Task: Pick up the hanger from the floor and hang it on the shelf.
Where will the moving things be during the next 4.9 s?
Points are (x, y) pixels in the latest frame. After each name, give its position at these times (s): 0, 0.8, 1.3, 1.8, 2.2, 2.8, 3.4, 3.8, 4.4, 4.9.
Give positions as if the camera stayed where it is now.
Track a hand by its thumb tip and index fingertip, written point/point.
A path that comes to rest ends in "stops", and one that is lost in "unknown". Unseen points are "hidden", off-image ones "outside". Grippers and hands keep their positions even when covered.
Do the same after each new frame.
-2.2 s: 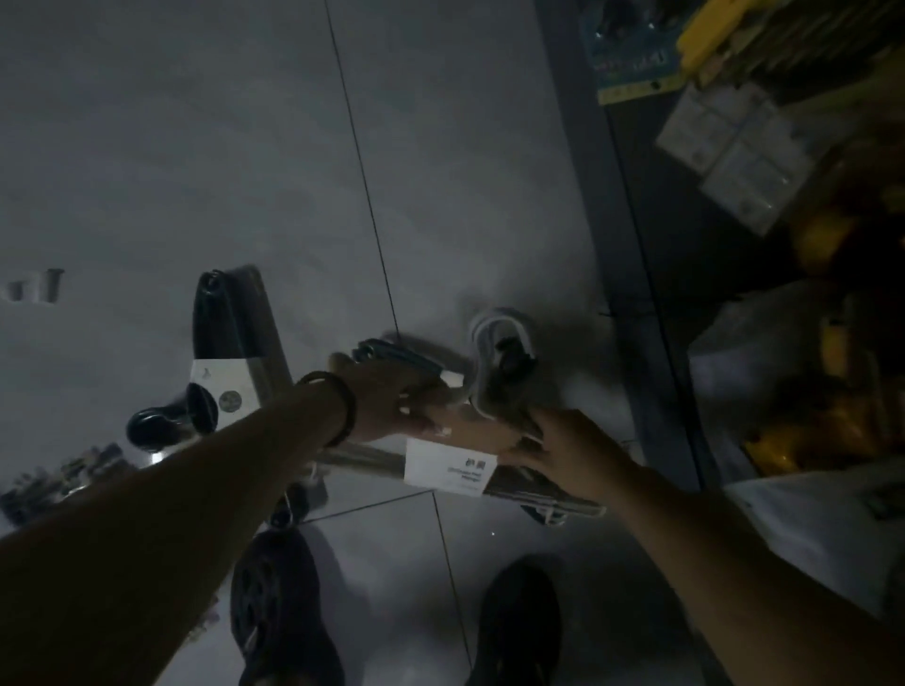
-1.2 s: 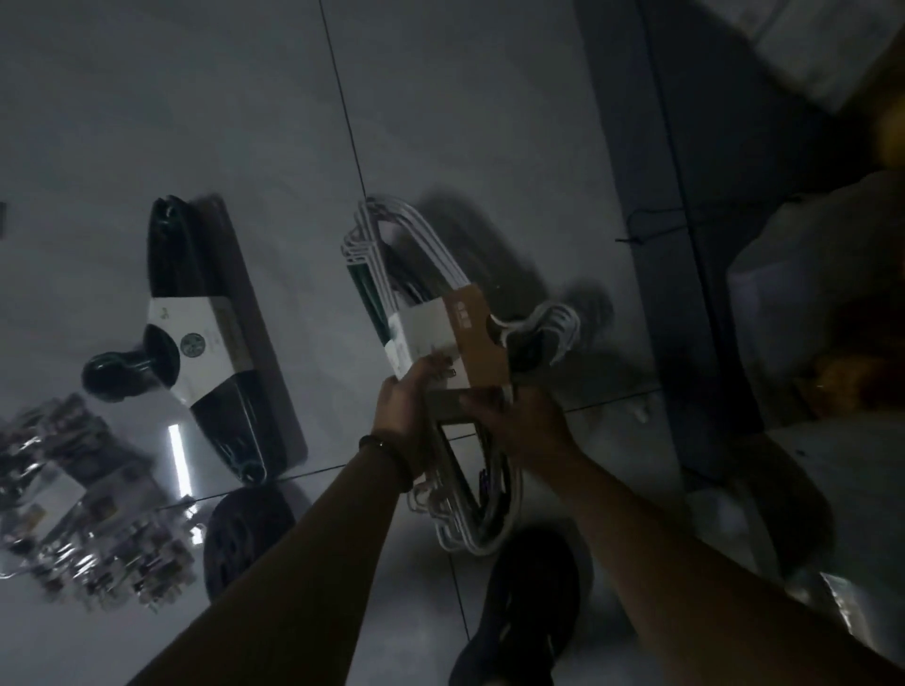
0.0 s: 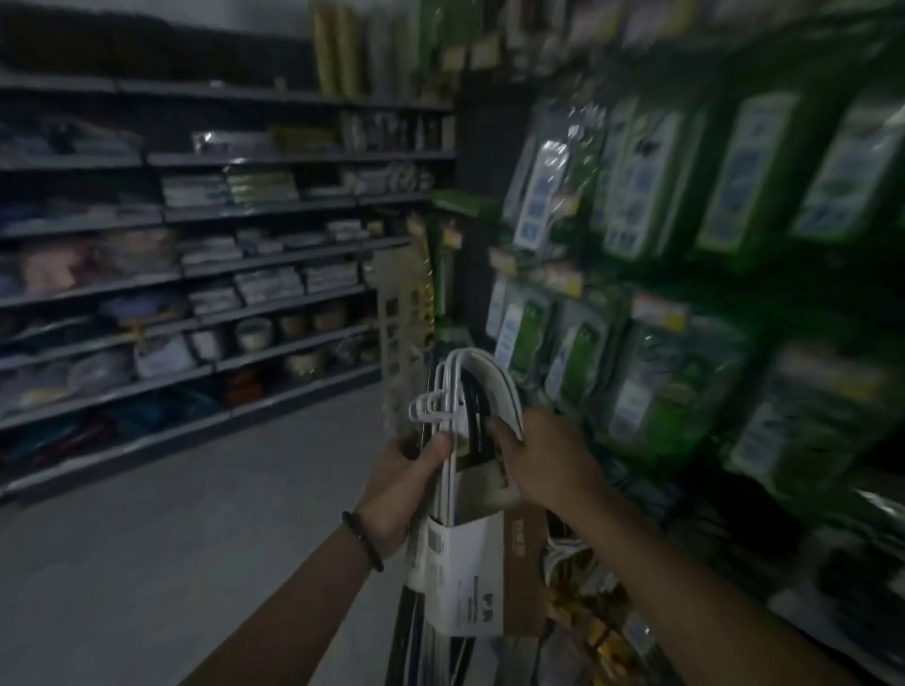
white hanger pack with brown and white label: (485, 569) outside hidden hidden hidden hidden hidden hidden hidden hidden
dark green hanger pack with white label: (431, 566) outside hidden hidden hidden hidden hidden hidden hidden hidden
left hand: (457, 428)/(464, 428) outside unknown

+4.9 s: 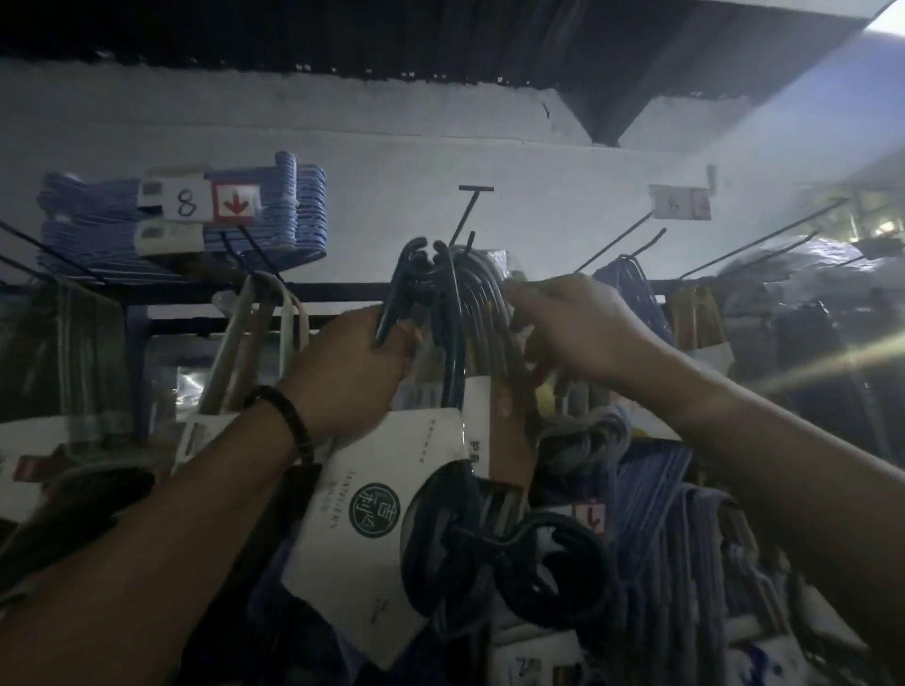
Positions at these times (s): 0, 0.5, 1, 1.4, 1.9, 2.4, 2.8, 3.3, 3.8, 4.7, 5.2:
white hanger pack with brown and white label: (498, 431) (442, 418) stops
dark green hanger pack with white label: (385, 516) outside outside outside (862, 374) (824, 384) (784, 395) (777, 383) stops
left hand: (414, 312)/(416, 352) (572, 421)/(564, 420) (882, 395)/(852, 436) outside (865, 335)/(846, 282) (854, 362)/(817, 307) (822, 382)/(778, 362) unknown
right hand: (508, 275)/(523, 338) (607, 504)/(622, 509) (889, 426)/outside (900, 303)/outside (842, 281)/(856, 290) (782, 305)/(777, 319) (742, 335)/(752, 325) (821, 369)/(842, 380) unknown

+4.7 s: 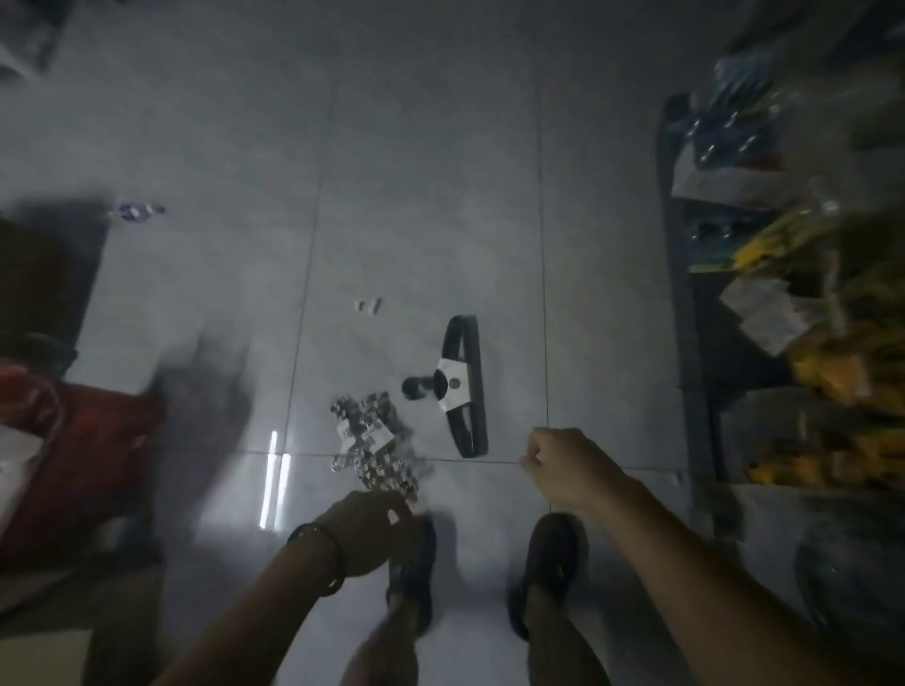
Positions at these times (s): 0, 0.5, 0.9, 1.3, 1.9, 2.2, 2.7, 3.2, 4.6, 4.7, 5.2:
dark green hanger pack with white label: (455, 385) (455, 385) (454, 389) (483, 370) (862, 277) hidden hidden hidden hidden hidden hidden
left hand: (409, 516)/(410, 516) (470, 429)/(440, 426) (471, 438)/(446, 432) (468, 435)/(451, 413) (482, 283)/(590, 50) unknown
right hand: (523, 452)/(532, 461) (489, 418)/(494, 417) (502, 438)/(504, 440) (519, 386)/(526, 367) outside unknown

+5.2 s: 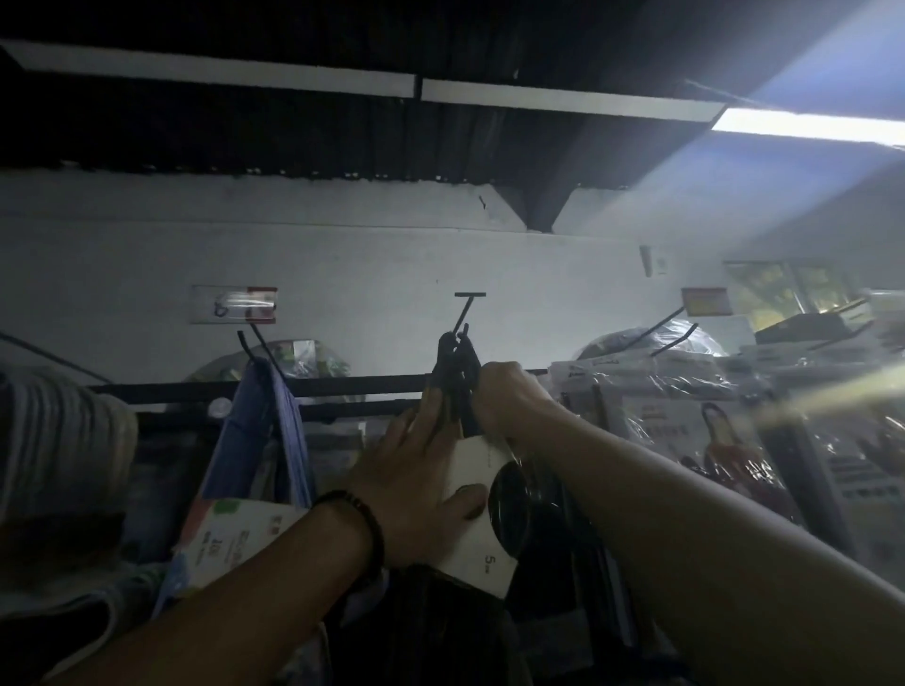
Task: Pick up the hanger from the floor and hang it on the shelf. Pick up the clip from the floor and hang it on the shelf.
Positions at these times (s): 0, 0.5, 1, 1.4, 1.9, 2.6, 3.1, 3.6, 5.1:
dark green hanger pack with white label: (474, 509) (463, 523) (386, 587) hidden hidden hidden hidden hidden hidden
left hand: (484, 489)/(466, 405) (469, 513)/(460, 428) outside unknown
right hand: (481, 398)/(487, 407) (465, 436)/(480, 418) outside unknown

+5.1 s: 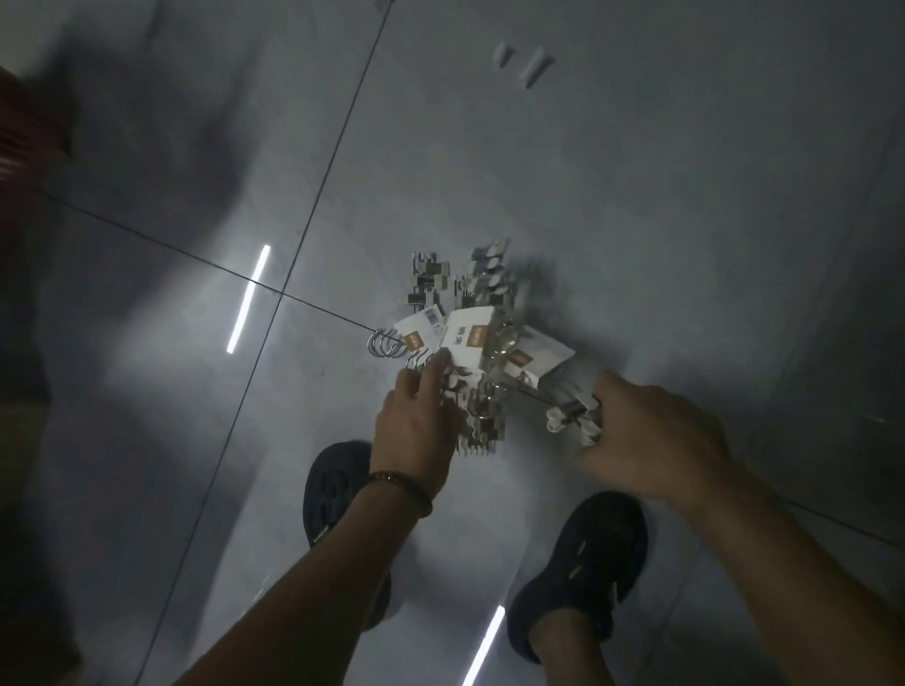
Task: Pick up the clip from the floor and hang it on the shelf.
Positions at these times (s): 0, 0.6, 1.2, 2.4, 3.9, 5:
metal clip hanger pack with white tag: (534, 359) (596, 358) hidden hidden hidden hidden
left hand: (451, 405)/(442, 352) (462, 372)/(464, 356) unknown
right hand: (585, 454)/(601, 431) (603, 452)/(599, 410) unknown

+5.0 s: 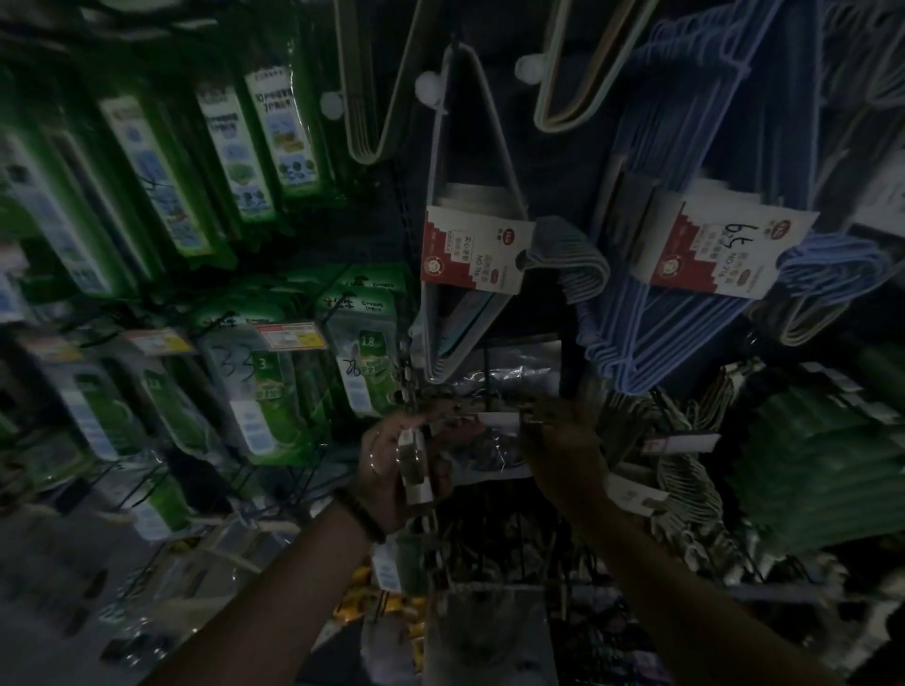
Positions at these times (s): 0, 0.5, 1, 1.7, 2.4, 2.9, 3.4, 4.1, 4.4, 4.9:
metal clip hanger pack with white tag: (414, 467) (462, 465) (539, 453) (558, 437) (549, 433) (531, 425) (516, 419) hidden hidden hidden
left hand: (427, 420)/(443, 428) (461, 410)/(483, 422) (471, 435)/(482, 410) (472, 414)/(466, 413) (470, 411)/(474, 407) (471, 419)/(476, 415) (459, 465)/(454, 444) outside outside outside

